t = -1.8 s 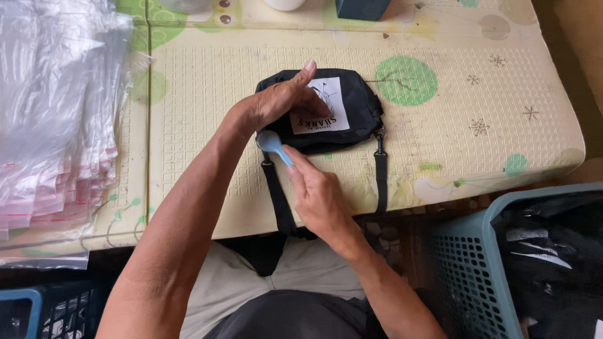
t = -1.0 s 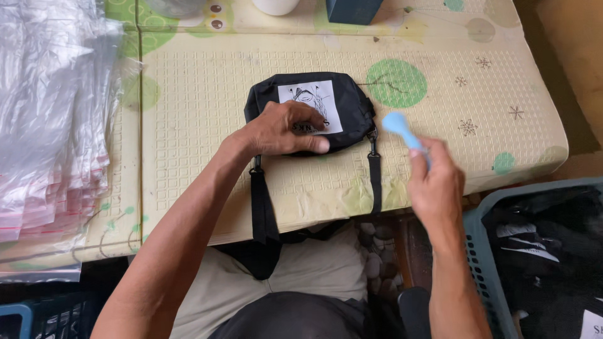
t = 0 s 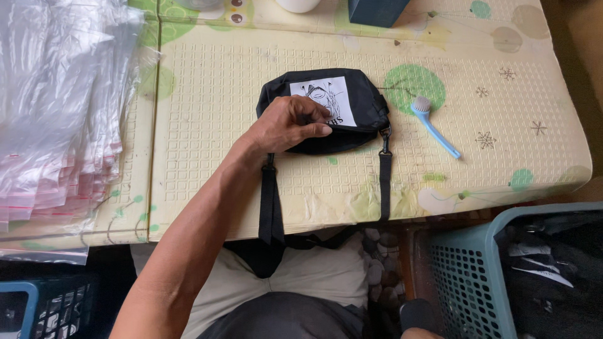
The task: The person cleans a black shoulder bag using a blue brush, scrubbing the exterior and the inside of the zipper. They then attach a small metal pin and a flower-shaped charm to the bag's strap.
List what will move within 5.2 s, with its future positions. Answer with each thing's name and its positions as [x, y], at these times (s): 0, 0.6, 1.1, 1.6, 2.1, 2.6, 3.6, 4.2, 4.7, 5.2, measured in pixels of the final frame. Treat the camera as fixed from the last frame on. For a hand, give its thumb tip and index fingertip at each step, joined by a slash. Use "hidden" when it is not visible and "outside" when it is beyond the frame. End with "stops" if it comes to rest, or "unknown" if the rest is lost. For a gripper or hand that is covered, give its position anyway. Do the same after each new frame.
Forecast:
black shoulder bag with white patch: [322, 110] [321, 109] [319, 112] [315, 110] [316, 110] [317, 107] [319, 106] [318, 106] [315, 104] [312, 102]
left hand: [330, 132]/[325, 131] [313, 103]/[319, 116] [312, 131]/[307, 133] [309, 123]/[304, 129] [310, 125]/[306, 129] [310, 135]/[307, 137] [318, 144]/[312, 141] [341, 130]/[336, 130] [335, 126]/[333, 122] [326, 127]/[324, 128]

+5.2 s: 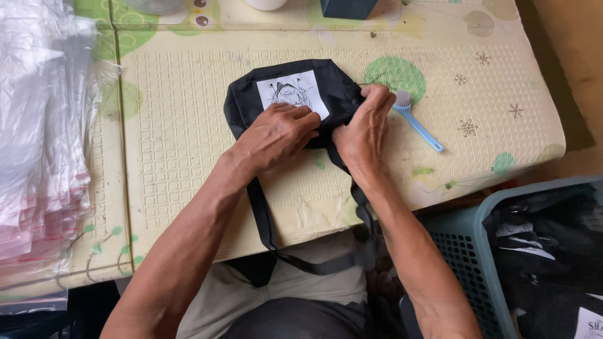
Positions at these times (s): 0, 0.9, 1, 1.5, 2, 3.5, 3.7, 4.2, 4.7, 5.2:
left hand: [312, 130]/[310, 131] [311, 129]/[310, 127] [311, 130]/[310, 130] [309, 128]/[311, 125] [311, 129]/[311, 126] [321, 131]/[315, 132] [316, 126]/[312, 124] [317, 129]/[315, 127] [315, 131]/[313, 130] [325, 128]/[318, 129]
right hand: [345, 117]/[366, 91] [334, 128]/[347, 116] [345, 114]/[358, 99] [343, 138]/[374, 119] [350, 139]/[363, 129] [342, 89]/[350, 76] [347, 104]/[367, 69] [343, 132]/[351, 129] [344, 91]/[366, 78] [313, 104]/[338, 69]

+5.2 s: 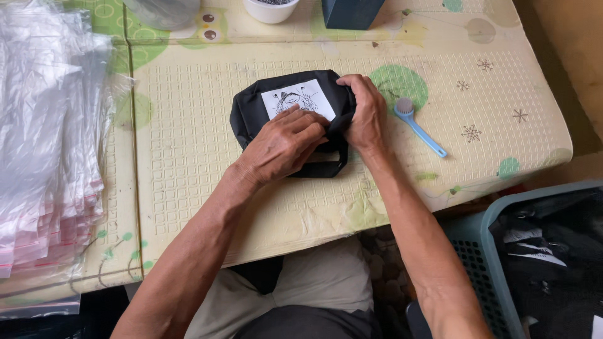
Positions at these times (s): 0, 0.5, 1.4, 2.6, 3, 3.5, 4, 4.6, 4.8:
left hand: [326, 137]/[319, 139] [321, 138]/[319, 136] [327, 131]/[336, 118] [334, 133]/[349, 113] [333, 133]/[348, 114] [333, 133]/[347, 114] [332, 131]/[348, 112] [334, 148]/[336, 123] [328, 146]/[327, 139]
right hand: [315, 115]/[338, 81] [341, 132]/[376, 105] [349, 120]/[358, 104] [345, 138]/[365, 115] [312, 151]/[317, 153] [298, 161]/[306, 156] [325, 152]/[331, 155] [357, 141]/[364, 136] [361, 133]/[362, 131]

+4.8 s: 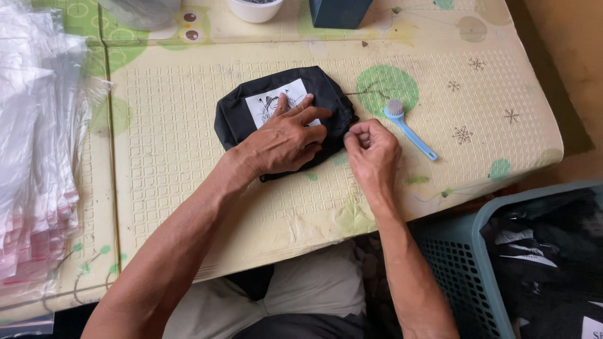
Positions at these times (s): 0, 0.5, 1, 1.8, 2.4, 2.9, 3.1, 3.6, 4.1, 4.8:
left hand: [317, 151]/[316, 143] [318, 149]/[315, 142] [318, 148]/[317, 141] [319, 152]/[326, 140] [319, 153]/[322, 146] [321, 151]/[320, 143] [325, 145]/[322, 140] [324, 142]/[322, 135] [324, 140]/[319, 136] [328, 139]/[320, 133]
right hand: [351, 137]/[352, 136] [341, 136]/[345, 137] [332, 145]/[339, 147] [345, 139]/[351, 142] [349, 134]/[353, 132] [346, 136]/[353, 132] [345, 139]/[353, 133] [349, 138]/[353, 133] [346, 137]/[349, 133] [337, 142]/[354, 133]

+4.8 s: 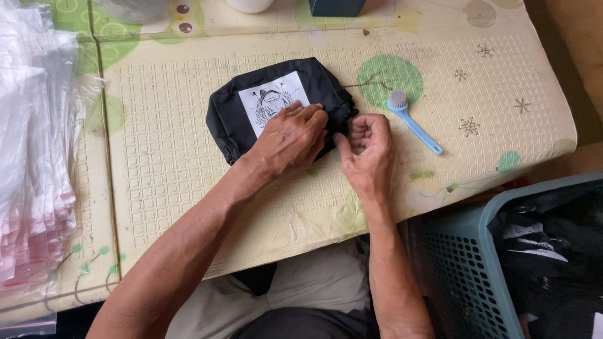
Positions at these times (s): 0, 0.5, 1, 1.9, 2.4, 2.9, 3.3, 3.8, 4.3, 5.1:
small thin metal pin: hidden hidden hidden hidden hidden hidden hidden hidden outside [260, 72]
left hand: [328, 132]/[320, 126] [325, 140]/[331, 130] [325, 136]/[325, 130] [325, 141]/[330, 132] [327, 142]/[326, 105] [329, 145]/[321, 102] [322, 146]/[315, 98] [319, 141]/[316, 95] [276, 66]/[265, 65] [253, 44]/[232, 45]
right hand: [338, 136]/[355, 126] [350, 128]/[348, 124] [349, 135]/[347, 132] [348, 129]/[352, 129] [330, 133]/[329, 111] [323, 72]/[323, 61] outside outside outside [270, 81]/[270, 76]

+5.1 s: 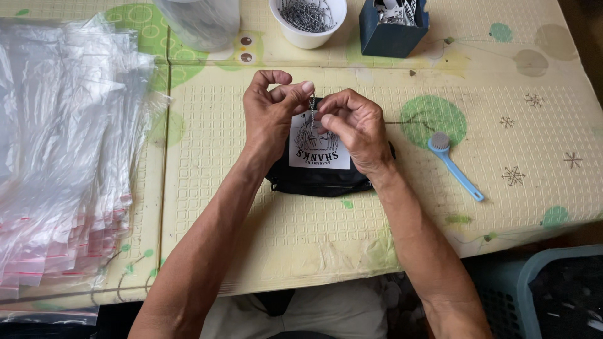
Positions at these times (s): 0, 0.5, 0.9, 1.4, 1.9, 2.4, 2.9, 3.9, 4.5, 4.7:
small thin metal pin: [312, 106] [324, 107] [321, 114] [318, 116] [319, 113] [323, 108] [325, 105] [326, 106] [323, 110] [329, 106]
left hand: [310, 82]/[289, 80] [325, 96]/[302, 85] [326, 97]/[302, 88] [324, 96]/[301, 90] [325, 98]/[306, 90] [324, 94]/[306, 95] [323, 90]/[305, 86] [325, 97]/[309, 92] [316, 88]/[307, 89] [283, 84]/[261, 73]
right hand: [321, 116]/[321, 111] [327, 107]/[327, 106] [323, 115]/[327, 113] [318, 120]/[323, 119] [317, 122]/[322, 107] [325, 107]/[326, 105] [331, 104]/[328, 108] [330, 104]/[326, 107] [330, 109]/[327, 112] [337, 107]/[332, 113]

